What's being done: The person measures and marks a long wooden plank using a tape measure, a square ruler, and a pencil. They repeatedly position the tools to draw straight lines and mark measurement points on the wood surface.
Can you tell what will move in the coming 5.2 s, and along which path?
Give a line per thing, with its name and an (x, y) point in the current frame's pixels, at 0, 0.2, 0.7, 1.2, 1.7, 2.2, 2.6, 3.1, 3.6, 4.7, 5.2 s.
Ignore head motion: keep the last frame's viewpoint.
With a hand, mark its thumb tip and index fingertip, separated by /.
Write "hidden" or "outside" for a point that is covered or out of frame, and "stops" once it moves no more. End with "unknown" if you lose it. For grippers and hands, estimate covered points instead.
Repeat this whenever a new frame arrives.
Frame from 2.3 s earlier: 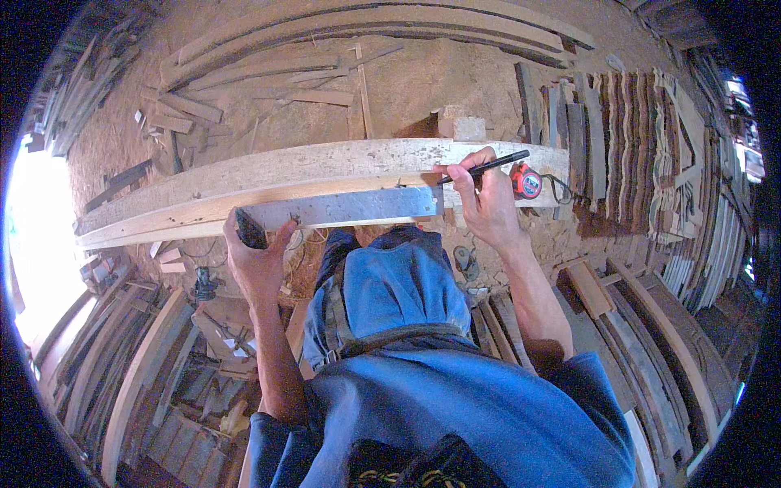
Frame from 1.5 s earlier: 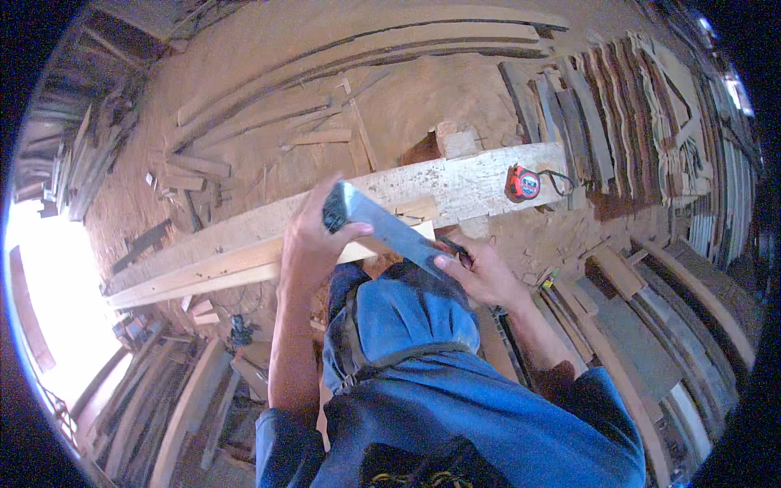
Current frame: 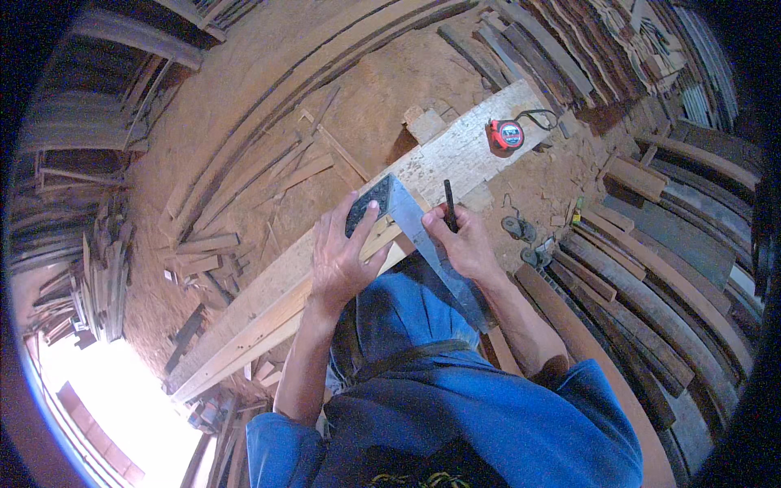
metal try square with dark handle: (421, 240) (420, 240) (428, 237) (427, 235) (436, 228) (422, 234) (376, 278) (363, 284) (359, 278) stops
black pencil: (449, 204) (448, 203) (456, 204) (452, 207) (505, 282) (561, 191) (499, 186) (468, 199) (460, 200) stops
left hand: (383, 246)/(375, 205) (382, 247)/(375, 204) (387, 244)/(379, 202) (385, 244)/(379, 202) (394, 243)/(374, 200) (354, 280)/(314, 263) (329, 324)/(300, 324) (325, 324)/(294, 325) (318, 317)/(288, 322) stops
right hand: (426, 219)/(425, 226) (425, 217)/(425, 225) (446, 200)/(441, 191) (438, 207)/(437, 202) (491, 285)/(492, 275) (541, 202)/(542, 193) (475, 210)/(476, 206) (440, 222)/(445, 228) (432, 220)/(437, 230) stops

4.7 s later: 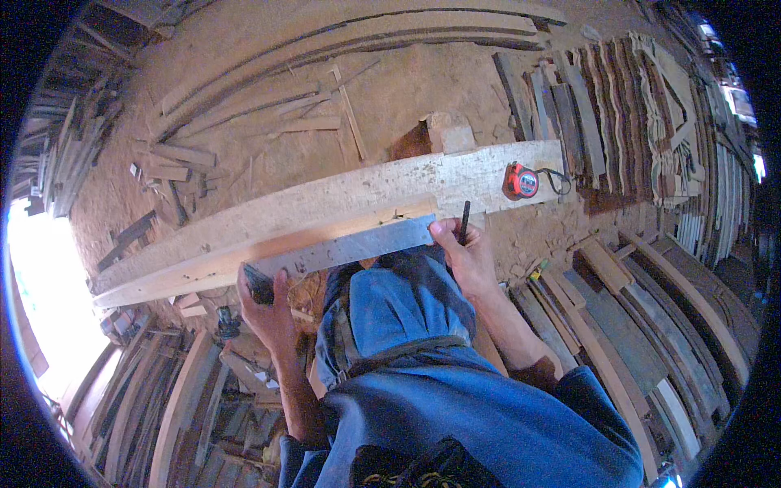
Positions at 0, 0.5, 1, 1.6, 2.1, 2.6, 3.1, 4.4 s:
black pencil: (464, 222) (464, 222) (477, 218) (437, 207) (434, 204) (432, 204) (432, 204) (440, 204)
right hand: (433, 227)/(431, 239) (434, 226)/(431, 236) (454, 216)/(450, 228) (388, 211)/(406, 212) (391, 199)/(419, 212) (390, 198)/(418, 210) (390, 199)/(416, 211) (399, 196)/(424, 208)

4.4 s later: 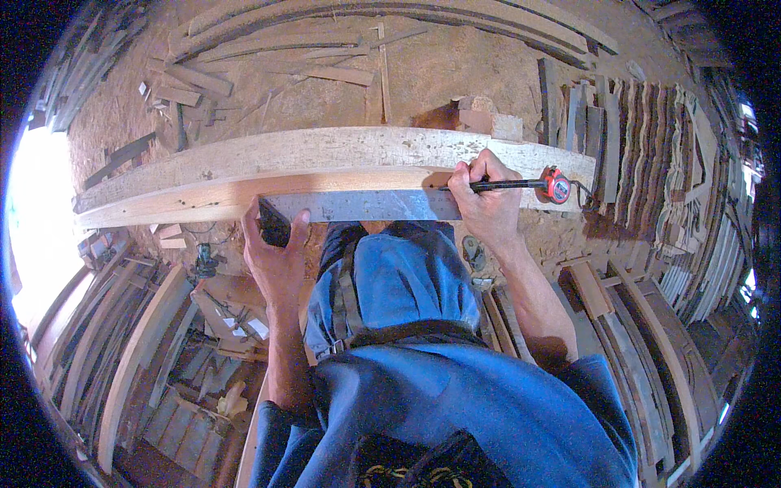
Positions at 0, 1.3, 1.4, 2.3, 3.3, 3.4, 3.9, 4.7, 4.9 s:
metal try square with dark handle: (360, 206) (367, 205) (368, 205) (369, 206) (368, 222) (371, 229) (441, 193) (446, 214) (443, 215)
black pencil: (494, 184) (519, 180) (533, 180) (527, 184) (563, 200) (570, 203) (479, 255) (487, 206) (488, 208)
left hand: (300, 214)/(262, 200) (303, 216)/(260, 202) (302, 217)/(261, 203) (301, 216)/(258, 202) (298, 227)/(263, 204) (299, 229)/(264, 203) (407, 196)/(400, 109) (405, 196)/(443, 158) (405, 197)/(443, 158)
right hand: (454, 164)/(476, 184) (485, 150)/(499, 178) (494, 151)/(512, 177) (490, 165)/(509, 185) (520, 172)/(525, 192) (527, 178)/(528, 196) (460, 246)/(458, 247) (460, 201)/(453, 204) (461, 200)/(450, 204)

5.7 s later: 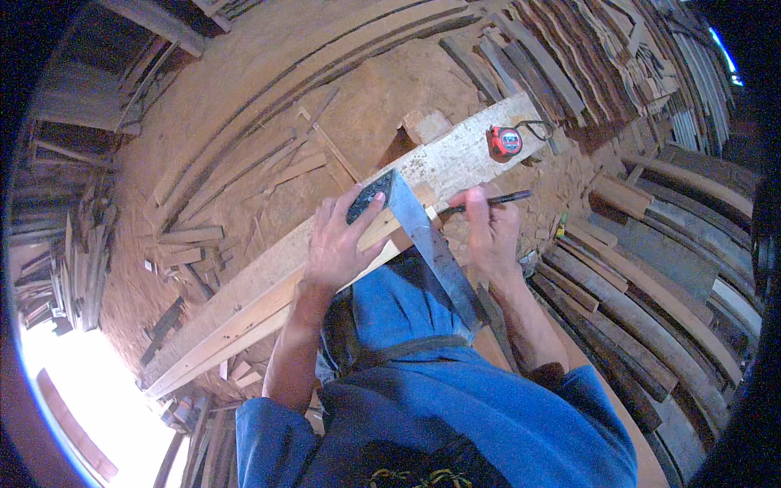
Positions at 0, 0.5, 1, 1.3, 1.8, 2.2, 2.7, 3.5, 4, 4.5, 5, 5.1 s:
metal try square with dark handle: (425, 235) (424, 236) (425, 233) (394, 249) (398, 253) (397, 252) (401, 253) (402, 254) (391, 257) stops
black pencil: (491, 201) (457, 207) (464, 230) (428, 245) (429, 227) (430, 223) (463, 233) (450, 243) (421, 231) (425, 228) (430, 230) (453, 237)
left hand: (384, 242)/(380, 197) (381, 241)/(383, 195) (384, 242)/(383, 194) (362, 257)/(345, 206) (360, 257)/(354, 211) (360, 257)/(354, 212) (360, 256)/(355, 211) (359, 256)/(356, 211) (359, 256)/(345, 213) stops
right hand: (462, 195)/(452, 197) (444, 205)/(439, 200) (450, 234)/(446, 238) (411, 249)/(409, 248) (405, 235)/(405, 242) (399, 229)/(402, 239) (433, 224)/(430, 228) (429, 233)/(427, 231) (395, 237)/(397, 242) (396, 235)/(399, 240) (408, 227)/(408, 233) (439, 224)/(426, 232)

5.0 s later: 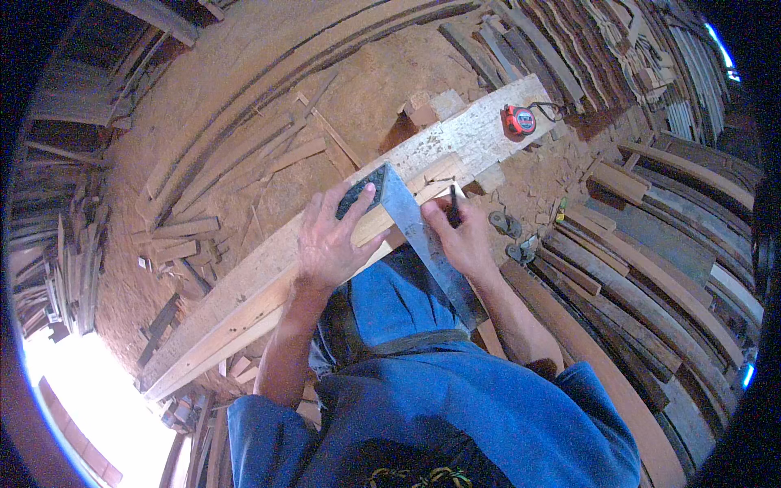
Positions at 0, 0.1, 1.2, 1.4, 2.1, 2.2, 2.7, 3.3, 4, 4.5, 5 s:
metal try square with dark handle: (419, 234) (419, 233) (413, 229) (389, 230) (382, 246) (382, 247) (382, 245) (378, 245) (547, 140) (450, 109) (453, 118)
black pencil: (454, 205) (484, 210) (482, 282) (506, 261) (483, 178) (483, 178) (483, 176) (484, 172) (537, 122) (454, 129) (528, 112)
left hand: (380, 235)/(369, 189) (380, 236)/(371, 190) (379, 230)/(356, 187) (330, 223)/(290, 202) (325, 308)/(293, 306) (326, 311)/(297, 308) (325, 307)/(300, 305) (327, 302)/(302, 301) (500, 267)/(507, 236) (462, 252)/(444, 217) (443, 250)/(416, 216)
right hand: (433, 202)/(430, 209) (470, 197)/(455, 205) (470, 291)/(469, 283) (484, 277)/(482, 272) (460, 187)/(462, 202) (459, 186)/(466, 207) (458, 187)/(460, 200) (460, 184)/(463, 197) (534, 130)/(498, 114) (447, 135)/(458, 111) (516, 128)/(524, 100)

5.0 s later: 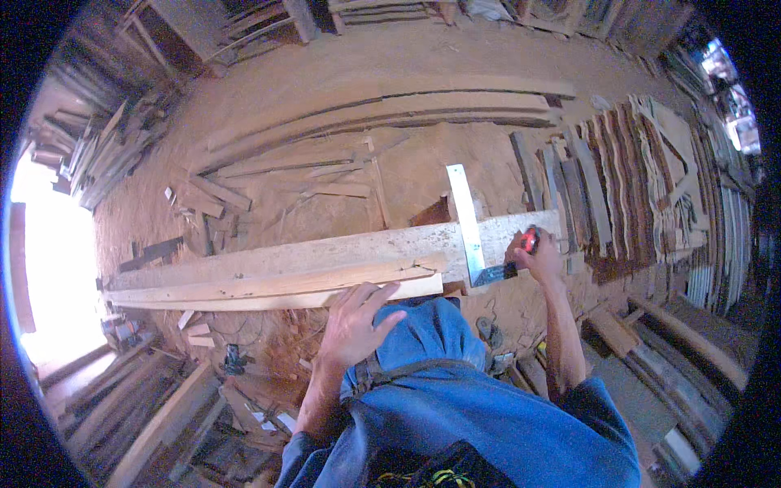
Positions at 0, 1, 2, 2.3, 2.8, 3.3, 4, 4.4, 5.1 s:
black pencil: (536, 242) (562, 225) (463, 251) (458, 251) (457, 249) stops
red tape measure: (528, 242) (273, 326) (233, 291) stops
left hand: (403, 317)/(395, 284) (286, 324)/(277, 325) (245, 292)/(231, 297) stops
right hand: (519, 251)/(537, 230) (537, 230)/(542, 223) (454, 259)/(465, 255) (450, 261)/(463, 255) stops

